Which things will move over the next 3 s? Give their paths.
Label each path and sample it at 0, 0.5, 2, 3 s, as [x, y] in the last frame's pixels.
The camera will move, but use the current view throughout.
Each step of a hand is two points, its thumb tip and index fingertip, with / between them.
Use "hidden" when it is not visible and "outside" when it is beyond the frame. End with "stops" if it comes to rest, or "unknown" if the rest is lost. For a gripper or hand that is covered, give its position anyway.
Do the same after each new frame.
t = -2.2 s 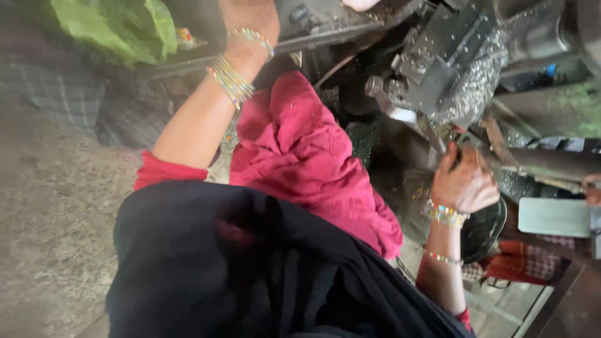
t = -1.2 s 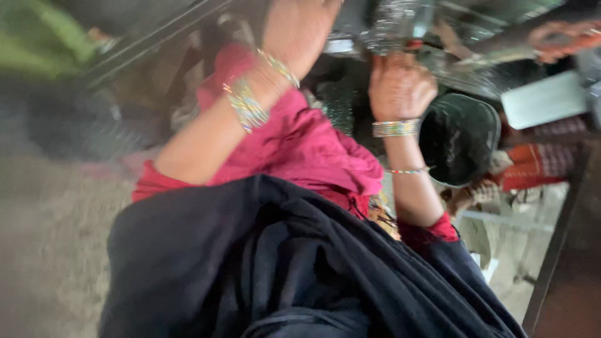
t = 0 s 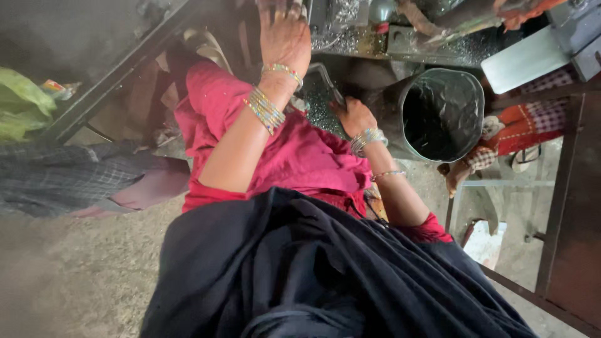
bent metal lever handle: [329, 84] [335, 81] [348, 73] [365, 52]
left hand: [304, 26]/[300, 21] [316, 16]/[312, 18] outside [324, 32]/[324, 9]
right hand: [332, 104]/[349, 104] [343, 98]/[358, 95] [354, 89]/[367, 79] [377, 41]/[387, 38]

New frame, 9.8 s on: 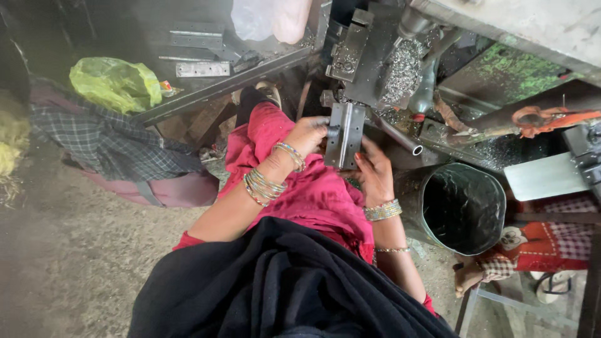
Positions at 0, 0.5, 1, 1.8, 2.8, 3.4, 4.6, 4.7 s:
bent metal lever handle: [387, 127] [377, 128] [368, 149] [366, 149] [365, 151] [364, 156] [366, 148] [363, 157]
metal hinge plate with holes: [345, 136] [362, 90] [354, 93] [359, 87] [359, 93] [362, 83] hidden hidden
left hand: [330, 129]/[337, 125] [354, 82]/[358, 64] [353, 105]/[353, 97] [360, 104]/[356, 105] [357, 105]/[353, 106] [362, 90]/[360, 88] unknown
right hand: [356, 152]/[359, 130] [382, 137]/[392, 133] [369, 166]/[385, 155] [368, 168]/[384, 169] [365, 172]/[380, 173] [366, 172]/[382, 173] [369, 170]/[382, 174] [362, 178]/[376, 180]

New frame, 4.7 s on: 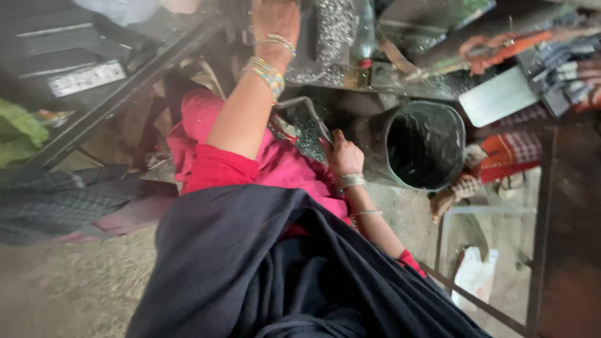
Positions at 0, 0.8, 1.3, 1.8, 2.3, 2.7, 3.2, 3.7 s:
bent metal lever handle: [316, 117] [328, 87] [316, 88] [316, 115] [317, 113] [314, 117] [316, 115] [313, 110]
left hand: [292, 3]/[290, 6] [304, 32]/[308, 6] [289, 74]/[286, 63] [286, 63]/[286, 49] [296, 55]/[293, 57] [299, 64]/[293, 66] [290, 61]/[286, 65] [287, 65]/[282, 63]
right hand: [321, 141]/[336, 138] [344, 60]/[350, 61] [317, 96]/[334, 89] [318, 141]/[332, 140] [323, 134]/[338, 134] [323, 139]/[339, 137] [319, 134]/[335, 125] [317, 130]/[334, 129]

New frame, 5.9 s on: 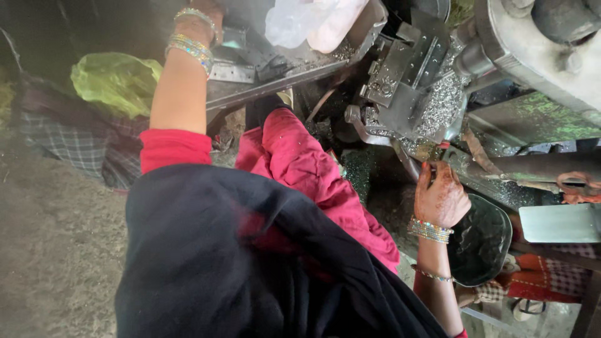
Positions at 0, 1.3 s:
bent metal lever handle: [404, 155] [388, 160]
right hand: [426, 164]/[434, 169] [383, 180]/[402, 177]

